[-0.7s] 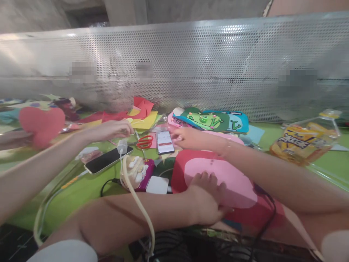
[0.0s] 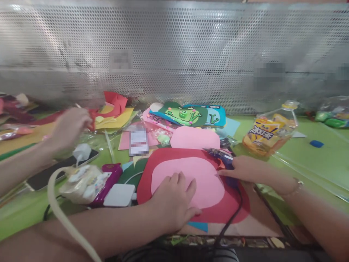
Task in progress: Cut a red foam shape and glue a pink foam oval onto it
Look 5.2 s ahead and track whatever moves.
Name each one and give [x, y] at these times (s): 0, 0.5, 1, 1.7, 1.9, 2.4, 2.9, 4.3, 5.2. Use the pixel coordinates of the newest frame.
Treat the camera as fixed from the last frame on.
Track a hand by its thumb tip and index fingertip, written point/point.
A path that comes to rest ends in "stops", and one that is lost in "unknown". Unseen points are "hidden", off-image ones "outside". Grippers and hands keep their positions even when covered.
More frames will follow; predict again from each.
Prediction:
dark blue hot glue gun: [227, 160] [216, 148] [216, 147] [215, 151] [212, 151] [216, 149] [214, 150] [213, 145] [225, 144]
left hand: [201, 212]/[194, 181] [204, 216]/[200, 182] [204, 217]/[201, 192] [204, 218]/[204, 191] [202, 212]/[200, 186] [202, 212]/[199, 187] [201, 213]/[198, 189] [205, 221]/[203, 190] [207, 219]/[201, 187]
right hand: [218, 170]/[240, 177] [212, 160]/[214, 159] [211, 158]/[212, 158] [211, 161]/[212, 162] [212, 164]/[218, 165] [214, 161]/[223, 162] [210, 163]/[211, 153] [215, 155]/[213, 149] [218, 155]/[219, 150]

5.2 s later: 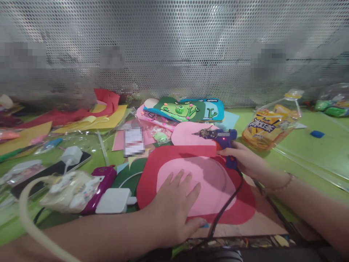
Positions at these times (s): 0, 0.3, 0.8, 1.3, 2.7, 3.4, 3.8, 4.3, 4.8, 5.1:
dark blue hot glue gun: [225, 140] [227, 140] [226, 142] [229, 143] [234, 139] [236, 131] [238, 130] [248, 128] [243, 152] [241, 167]
pink foam oval: [196, 185] [196, 185] [196, 185] [196, 185] [198, 182] [203, 171] [204, 169] [193, 162] [177, 161] [179, 160]
left hand: [207, 222]/[201, 186] [208, 222]/[199, 185] [208, 221]/[200, 185] [205, 214]/[192, 178] [201, 211]/[199, 178] [205, 237]/[209, 222] [210, 229]/[205, 194] [204, 215]/[197, 182] [200, 208]/[189, 172] [198, 204]/[188, 168]
right hand: [218, 152]/[218, 146] [221, 153]/[222, 147] [223, 155]/[222, 150] [226, 158]/[224, 152] [230, 154]/[225, 150] [233, 143]/[229, 139] [234, 144]/[230, 140] [240, 142]/[236, 137] unknown

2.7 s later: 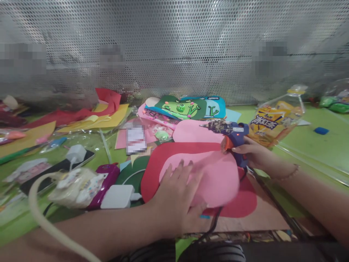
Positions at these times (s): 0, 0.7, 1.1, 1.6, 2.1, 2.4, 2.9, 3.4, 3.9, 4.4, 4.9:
dark blue hot glue gun: [236, 136] [238, 128] [240, 126] [249, 125] [245, 149] [242, 163] [232, 143] [225, 142] [220, 146] stops
pink foam oval: [200, 178] [205, 167] [207, 165] [195, 159] [180, 158] [181, 157] [195, 159] [199, 173] [196, 176] [194, 177] [193, 178]
left hand: [204, 207]/[200, 175] [207, 232]/[211, 218] [212, 224]/[207, 190] [206, 211]/[198, 179] [202, 204]/[191, 170] [200, 201]/[190, 166] [205, 210]/[201, 180] [203, 205]/[202, 204] [193, 206]/[197, 195] [196, 207]/[203, 185] [194, 210]/[203, 185]
right hand: [231, 151]/[226, 147] [234, 140]/[231, 136] [236, 141]/[231, 137] [241, 138]/[238, 134] unknown

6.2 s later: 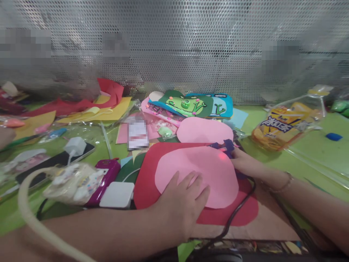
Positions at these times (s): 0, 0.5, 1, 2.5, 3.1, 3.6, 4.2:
dark blue hot glue gun: [227, 147] [227, 146] [270, 131] [290, 125] [256, 139] [238, 148] [242, 145]
pink foam oval: [205, 131] [205, 131] [205, 131] [227, 114] [198, 165] [196, 175] [194, 174]
left hand: [202, 217]/[210, 189] [203, 217]/[210, 194] [212, 229]/[208, 220] outside/[227, 217] outside/[229, 224] outside/[232, 224] outside/[233, 227]
right hand: [216, 163]/[212, 160] [218, 157]/[215, 154] [268, 131]/[259, 135] [300, 116]/[267, 114] [257, 129]/[246, 134] [232, 144]/[231, 149] [235, 141]/[228, 148]

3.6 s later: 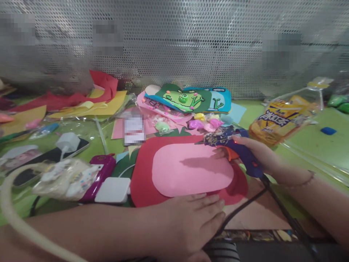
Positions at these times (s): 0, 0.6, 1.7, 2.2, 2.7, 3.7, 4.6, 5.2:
dark blue hot glue gun: [235, 142] [239, 139] [235, 140] [239, 140] [246, 126] hidden [236, 127] [234, 133]
pink foam oval: [193, 170] [191, 169] [191, 167] [192, 167] [208, 130] hidden [224, 112] [230, 115]
left hand: outside/[227, 216] outside/[228, 219] outside/[228, 212] outside/[229, 214] [224, 258]/[220, 198] [205, 205]/[201, 176] [205, 207]/[201, 175] [205, 216]/[196, 183]
right hand: [229, 139]/[228, 144] [232, 136]/[225, 143] [228, 137]/[223, 139] [230, 137]/[230, 144] [247, 122]/[239, 122] unknown

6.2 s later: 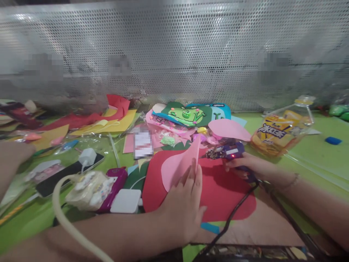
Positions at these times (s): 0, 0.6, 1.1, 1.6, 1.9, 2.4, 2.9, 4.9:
dark blue hot glue gun: [232, 153] [224, 160] [223, 160] [225, 159] [227, 157] [227, 155] [228, 156] [230, 158]
pink foam oval: [183, 164] [189, 167] [190, 164] [189, 163] [189, 164] [188, 165] [192, 162] [189, 167]
left hand: [200, 205]/[200, 168] [205, 212]/[209, 177] [205, 208]/[206, 169] [207, 205]/[199, 166] [208, 206]/[201, 167] [207, 206]/[203, 168] [204, 201]/[209, 172] [221, 230]/[215, 184]
right hand: [226, 166]/[229, 171] [213, 171]/[223, 174] [213, 172]/[220, 169] [214, 171]/[221, 169] [217, 170]/[226, 172] [218, 166]/[227, 171] [216, 169]/[225, 170] [221, 172]/[225, 170]

